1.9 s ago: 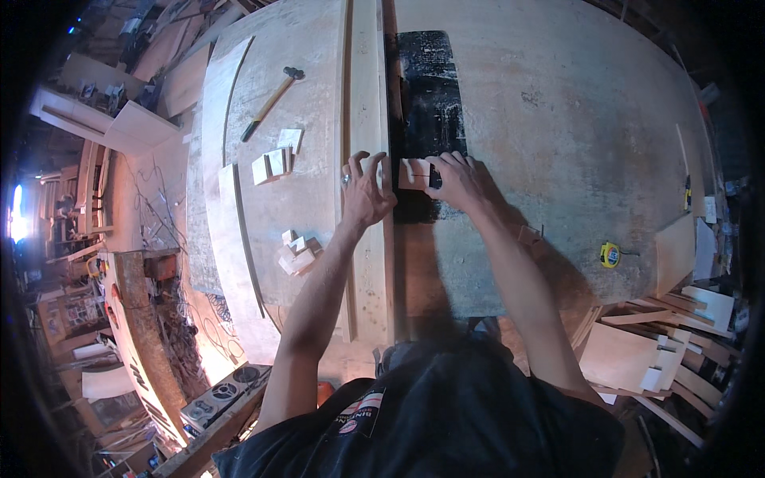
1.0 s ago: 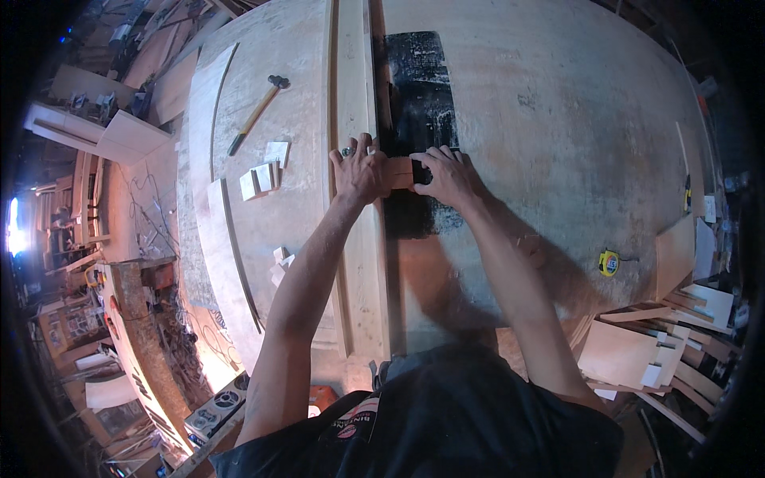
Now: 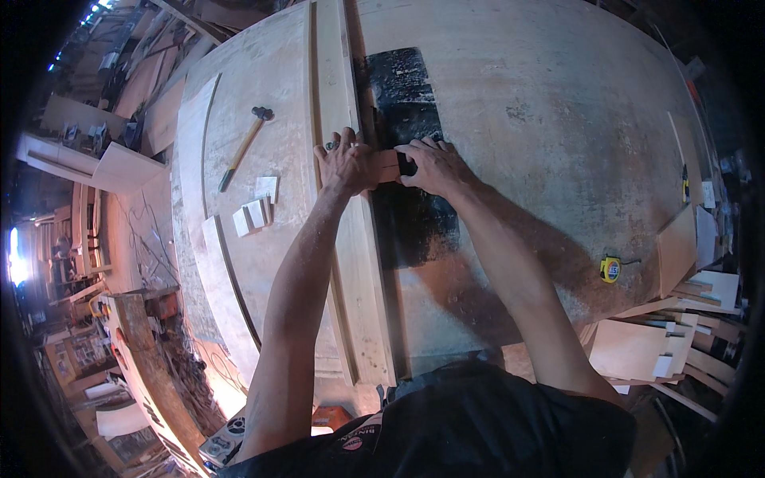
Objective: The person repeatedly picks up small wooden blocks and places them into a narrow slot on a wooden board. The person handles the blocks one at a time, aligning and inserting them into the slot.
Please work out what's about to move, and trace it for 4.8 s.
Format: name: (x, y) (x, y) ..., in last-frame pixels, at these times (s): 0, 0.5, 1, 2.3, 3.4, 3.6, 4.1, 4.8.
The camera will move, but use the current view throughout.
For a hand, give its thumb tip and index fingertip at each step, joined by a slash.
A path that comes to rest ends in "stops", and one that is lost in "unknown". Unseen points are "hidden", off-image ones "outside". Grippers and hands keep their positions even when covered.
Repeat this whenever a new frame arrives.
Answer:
small square wooden block: (241, 221) (241, 221) (241, 221) (248, 216) (410, 224) (399, 221) (391, 223) (388, 193)
left hand: (367, 184)/(368, 152) (365, 163)/(367, 148) (367, 186)/(365, 152) (260, 235)/(241, 205) (401, 281)/(392, 255) (391, 278)/(380, 259) (381, 238)/(374, 204) (370, 206)/(367, 177)
right hand: (403, 179)/(400, 147) (402, 171)/(398, 139) (406, 181)/(401, 150) (570, 246)/(580, 234) (422, 223)/(423, 201) (407, 220)/(412, 191) (416, 228)/(409, 196) (410, 203)/(402, 172)

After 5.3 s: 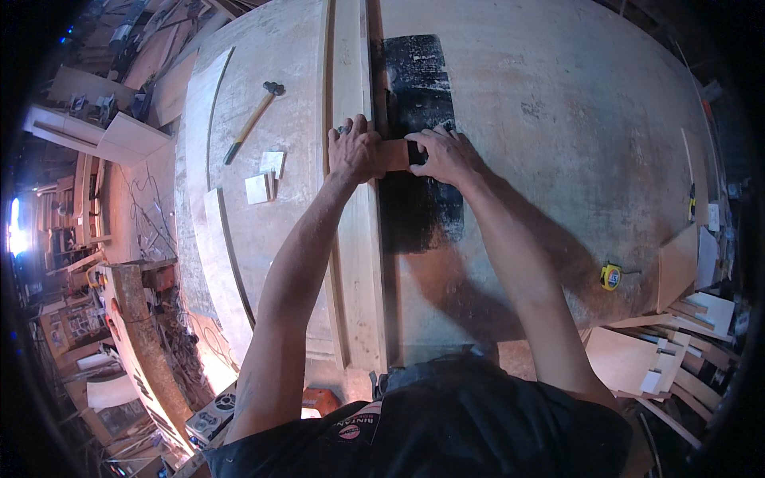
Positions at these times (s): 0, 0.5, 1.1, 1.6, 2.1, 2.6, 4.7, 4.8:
small square wooden block: (393, 155) (394, 142) (393, 139) (405, 204) (403, 215) (397, 201) (393, 143) (393, 142)
left hand: (374, 167)/(374, 134) (374, 158)/(377, 128) (373, 147)/(371, 126) (390, 233)/(385, 204) (388, 242)/(393, 229) (380, 215)/(379, 181) (375, 159)/(374, 129) (375, 157)/(374, 127)
right hand: (414, 168)/(408, 136) (414, 157)/(410, 125) (413, 153)/(410, 122) (414, 234)/(417, 175) (416, 236)/(421, 196) (412, 218)/(413, 183) (411, 156)/(408, 125) (411, 155)/(408, 124)

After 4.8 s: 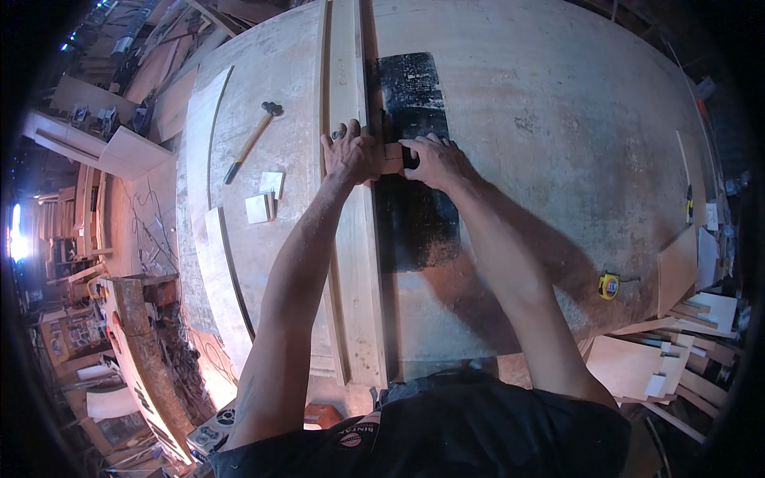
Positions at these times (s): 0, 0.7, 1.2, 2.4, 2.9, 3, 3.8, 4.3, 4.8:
small square wooden block: (390, 158) (393, 289) (261, 282) hidden hidden hidden hidden hidden hidden
small square wooden block: (256, 209) (256, 209) (256, 209) (384, 286) (404, 285) (405, 269) (393, 210) (395, 208) (393, 182)
left hand: (373, 173)/(371, 142) (385, 298)/(382, 269) (273, 288)/(259, 273) (393, 293)/(382, 279) (412, 290)/(392, 273) (416, 289)/(399, 271) (381, 236)/(376, 189) (375, 226)/(378, 195) (375, 198)/(377, 168)
right hand: (408, 170)/(405, 139) (421, 273)/(427, 267) (576, 252)/(585, 246) (388, 323)/(377, 277) (409, 314)/(407, 275) (416, 295)/(419, 255) (416, 227)/(411, 193) (417, 225)/(411, 191) (411, 196)/(409, 163)

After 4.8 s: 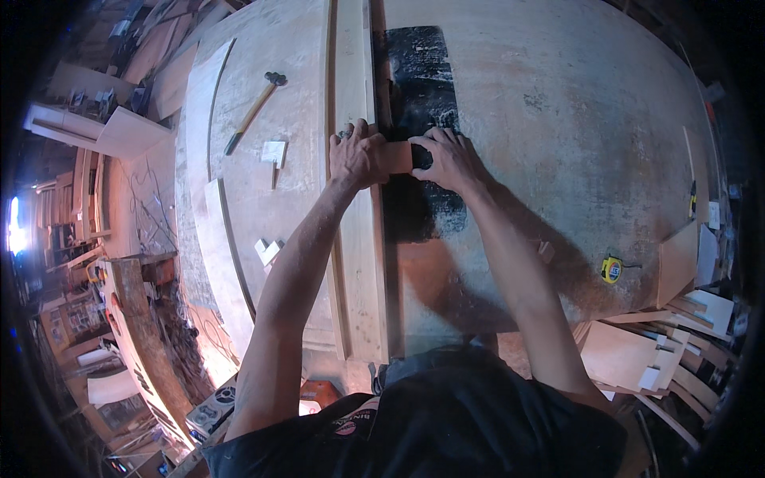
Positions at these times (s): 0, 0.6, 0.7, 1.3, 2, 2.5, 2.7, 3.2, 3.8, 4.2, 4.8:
small square wooden block: (397, 158) (394, 143) (393, 140) (393, 133) (407, 200) (401, 210) (413, 182) (398, 173) (397, 158) (396, 146) (396, 135)
left hand: (379, 173)/(381, 142) (377, 159)/(379, 124) (376, 158)/(379, 121) (378, 143)/(377, 113) (386, 226)/(386, 195) (381, 240)/(401, 227) (394, 230)/(370, 196) (383, 194)/(381, 155) (378, 172)/(378, 144) (377, 160)/(378, 131) (375, 151)/(380, 121)
right hand: (416, 171)/(414, 138) (415, 157)/(413, 123) (414, 154)/(412, 120) (412, 146)/(412, 113) (421, 228)/(424, 173) (416, 242)/(416, 196) (427, 201)/(432, 169) (417, 191)/(416, 157) (414, 172)/(415, 140) (413, 159)/(414, 126) (412, 148)/(414, 116)

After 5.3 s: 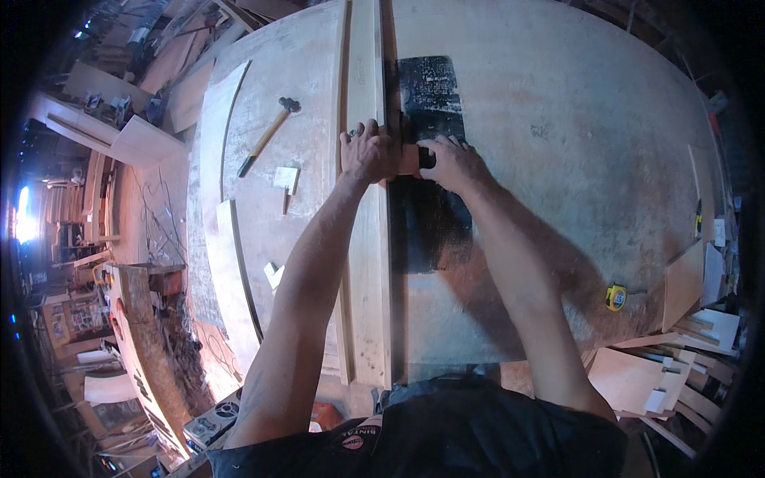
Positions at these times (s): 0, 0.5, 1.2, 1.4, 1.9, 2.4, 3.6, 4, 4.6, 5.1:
small square wooden block: (406, 160) (407, 235) (324, 275) (284, 284) hidden hidden hidden hidden hidden hidden
small square wooden block: (285, 201) (285, 201) (285, 201) (285, 201) (290, 197) (338, 269) (434, 303) (439, 248) (405, 226) (407, 222)
small wooden offcut: hidden hidden (480, 262) (545, 268) hidden hidden hidden hidden hidden hidden
left hand: (385, 173)/(389, 144) (397, 253)/(391, 218) (341, 285)/(327, 273) (308, 291)/(284, 277) (301, 208)/(271, 194) (358, 278)/(327, 244) (429, 317)/(427, 272) (392, 281)/(377, 243) (395, 243)/(388, 199) (389, 234)/(391, 205)
right hand: (423, 174)/(424, 143) (418, 251)/(425, 218) (475, 271)/(486, 250) (536, 280)/(555, 259) (537, 269)/(556, 252) (388, 284)/(393, 251) (437, 309)/(444, 281) (446, 264)/(455, 226) (429, 236)/(424, 203) (428, 235)/(423, 202)

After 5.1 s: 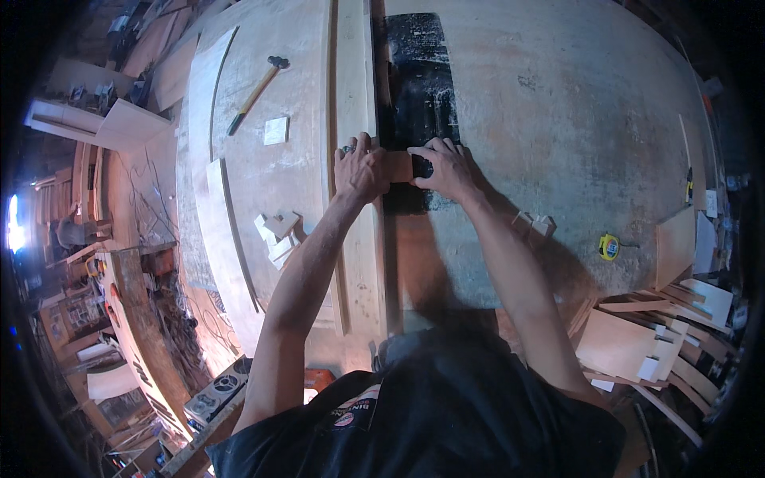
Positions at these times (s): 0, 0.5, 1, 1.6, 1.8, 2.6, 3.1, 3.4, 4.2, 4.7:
small square wooden block: (397, 166) (395, 134) (395, 120) (394, 111) (394, 110) (411, 193) (401, 193) (416, 173) (397, 162) (395, 131)
left hand: (380, 181)/(381, 153) (376, 144)/(376, 115) (375, 134)/(376, 106) (374, 130)/(377, 105) (375, 128)/(378, 103) (396, 215)/(398, 183) (380, 205)/(409, 194) (392, 191)/(382, 177) (381, 165)/(377, 144) (378, 141)/(377, 118)
right hand: (418, 181)/(412, 149) (416, 149)/(409, 117) (416, 136)/(412, 106) (416, 126)/(410, 96) (415, 125)/(410, 96) (423, 211)/(424, 158) (416, 215)/(419, 163) (427, 191)/(435, 157) (414, 177)/(412, 144) (411, 145)/(412, 116)

